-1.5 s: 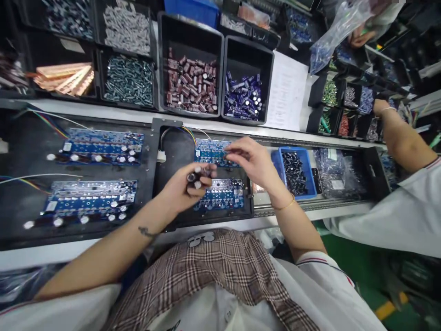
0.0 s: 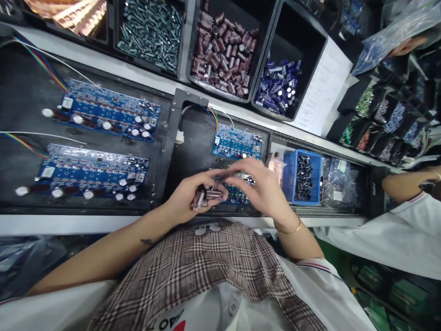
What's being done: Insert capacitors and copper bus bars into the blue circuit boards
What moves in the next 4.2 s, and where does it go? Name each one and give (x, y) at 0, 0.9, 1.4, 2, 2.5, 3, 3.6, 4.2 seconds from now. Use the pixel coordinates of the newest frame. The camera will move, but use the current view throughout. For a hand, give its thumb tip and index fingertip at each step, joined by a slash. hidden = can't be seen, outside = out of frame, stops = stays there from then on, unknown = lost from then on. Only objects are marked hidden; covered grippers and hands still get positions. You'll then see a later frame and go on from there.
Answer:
handful of brown capacitors: (206, 196) (198, 183) (202, 183) (196, 187) (187, 160) hidden hidden hidden
left hand: (216, 185)/(229, 176) (211, 169)/(218, 167) (209, 163)/(214, 172) (208, 173)/(211, 174) (198, 146)/(203, 148) (276, 54)/(281, 28) (288, 90)/(287, 84) unknown
right hand: (229, 177)/(226, 171) (235, 154)/(231, 152) (221, 166)/(213, 156) (219, 151)/(216, 149) (219, 150)/(217, 147) (217, 152)/(211, 152) (284, 105)/(279, 100) (259, 149)/(256, 148)

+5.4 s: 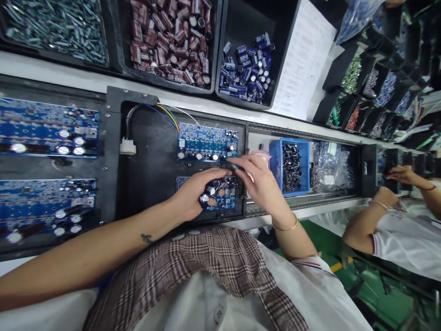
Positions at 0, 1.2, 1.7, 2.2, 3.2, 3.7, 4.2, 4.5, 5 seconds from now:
handful of blue capacitors: (212, 191) (212, 187) (215, 187) (212, 187) (214, 198) (207, 217) (215, 239) (213, 243) (212, 240)
left hand: (228, 174)/(230, 174) (220, 169)/(226, 175) (225, 173)/(235, 174) (226, 173)/(228, 172) (225, 187)/(233, 183) (216, 195)/(220, 202) (226, 217)/(229, 228) (225, 230)/(231, 227) (226, 226)/(232, 223)
right hand: (239, 171)/(229, 160) (234, 160)/(227, 155) (243, 155)/(238, 152) (241, 153)/(237, 151) (244, 163)/(241, 159) (238, 164)/(235, 163) (234, 223)/(223, 212) (236, 203)/(227, 195) (235, 207)/(224, 196)

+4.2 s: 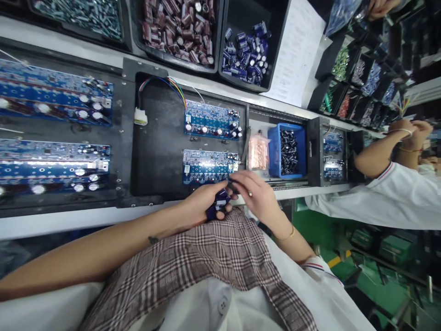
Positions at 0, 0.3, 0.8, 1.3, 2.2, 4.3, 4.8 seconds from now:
handful of blue capacitors: (220, 201) (218, 205) (217, 203) (219, 208) (219, 210) hidden hidden
left hand: (229, 183)/(232, 191) (229, 193)/(234, 192) (229, 189)/(235, 189) (228, 190)/(234, 196) (235, 190)/(240, 186) unknown
right hand: (237, 186)/(227, 176) (238, 173)/(229, 167) (237, 177)/(226, 168) (239, 191)/(232, 182) (240, 189)/(237, 180) (246, 194)/(244, 187) (244, 184)/(243, 179)

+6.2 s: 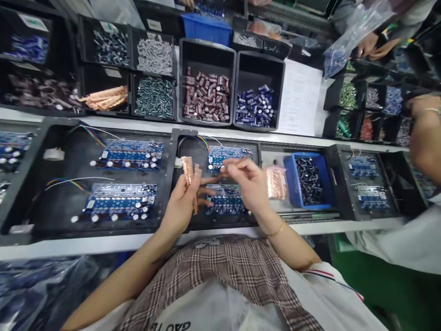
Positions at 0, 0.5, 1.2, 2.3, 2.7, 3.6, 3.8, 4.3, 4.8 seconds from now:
bunch of copper bus bars: (191, 177) (200, 185) (190, 176) (183, 175) (175, 185) (184, 185) (184, 183) (193, 186) (232, 187)
black tray with two circuit boards: (365, 182) (365, 182) (365, 182) (365, 182) (365, 182) (365, 182) (365, 182) (365, 182) (350, 179)
single copper bus bar: (214, 178) (224, 157) hidden hidden hidden hidden hidden hidden hidden
single copper bus bar: hidden hidden hidden hidden (213, 198) (226, 204) (221, 206) (220, 207) hidden
left hand: (202, 176)/(201, 175) (210, 188)/(206, 197) (206, 182)/(207, 187) (196, 182)/(194, 187) (194, 189)/(193, 188) (194, 196)/(193, 196) (193, 194)/(192, 195) (197, 196)/(196, 199) (233, 197)/(229, 203)
right hand: (232, 169)/(233, 172) (229, 153)/(223, 157) (215, 181)/(215, 185) (228, 162)/(223, 167) (221, 185)/(214, 185) (230, 200)/(223, 199) (226, 208)/(217, 205) (224, 209)/(217, 206) unknown

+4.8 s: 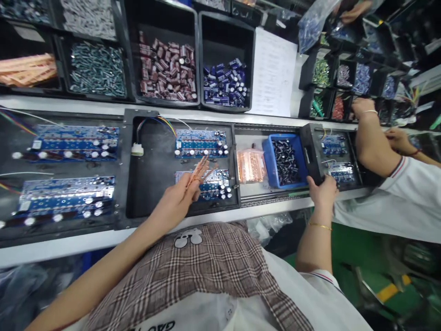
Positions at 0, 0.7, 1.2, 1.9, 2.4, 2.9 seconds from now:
bunch of copper bus bars: (198, 173) (266, 179) (256, 145) (263, 139) (280, 169) (272, 172)
black tray with two circuit boards: (315, 155) (290, 152) stops
single copper bus bar: hidden hidden hidden (273, 155) (285, 144) (278, 145)
left hand: (199, 183)/(197, 191) (282, 176)/(275, 181) (260, 150)/(253, 160) (270, 146)/(264, 151) (281, 172)/(277, 177) (269, 181)/(264, 185)

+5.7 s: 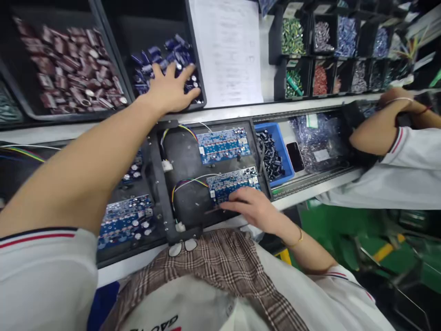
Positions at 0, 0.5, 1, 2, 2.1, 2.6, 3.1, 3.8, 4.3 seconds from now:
left hand: (196, 88)/(183, 74) (196, 82)/(190, 67) unknown
right hand: (236, 208)/(220, 208) (245, 195)/(231, 194) (247, 188)/(235, 184) (242, 137)/(244, 138) (242, 137)/(243, 139) (242, 138)/(244, 139) (241, 140)/(242, 140) (247, 151)/(243, 150) (245, 150)/(241, 149)

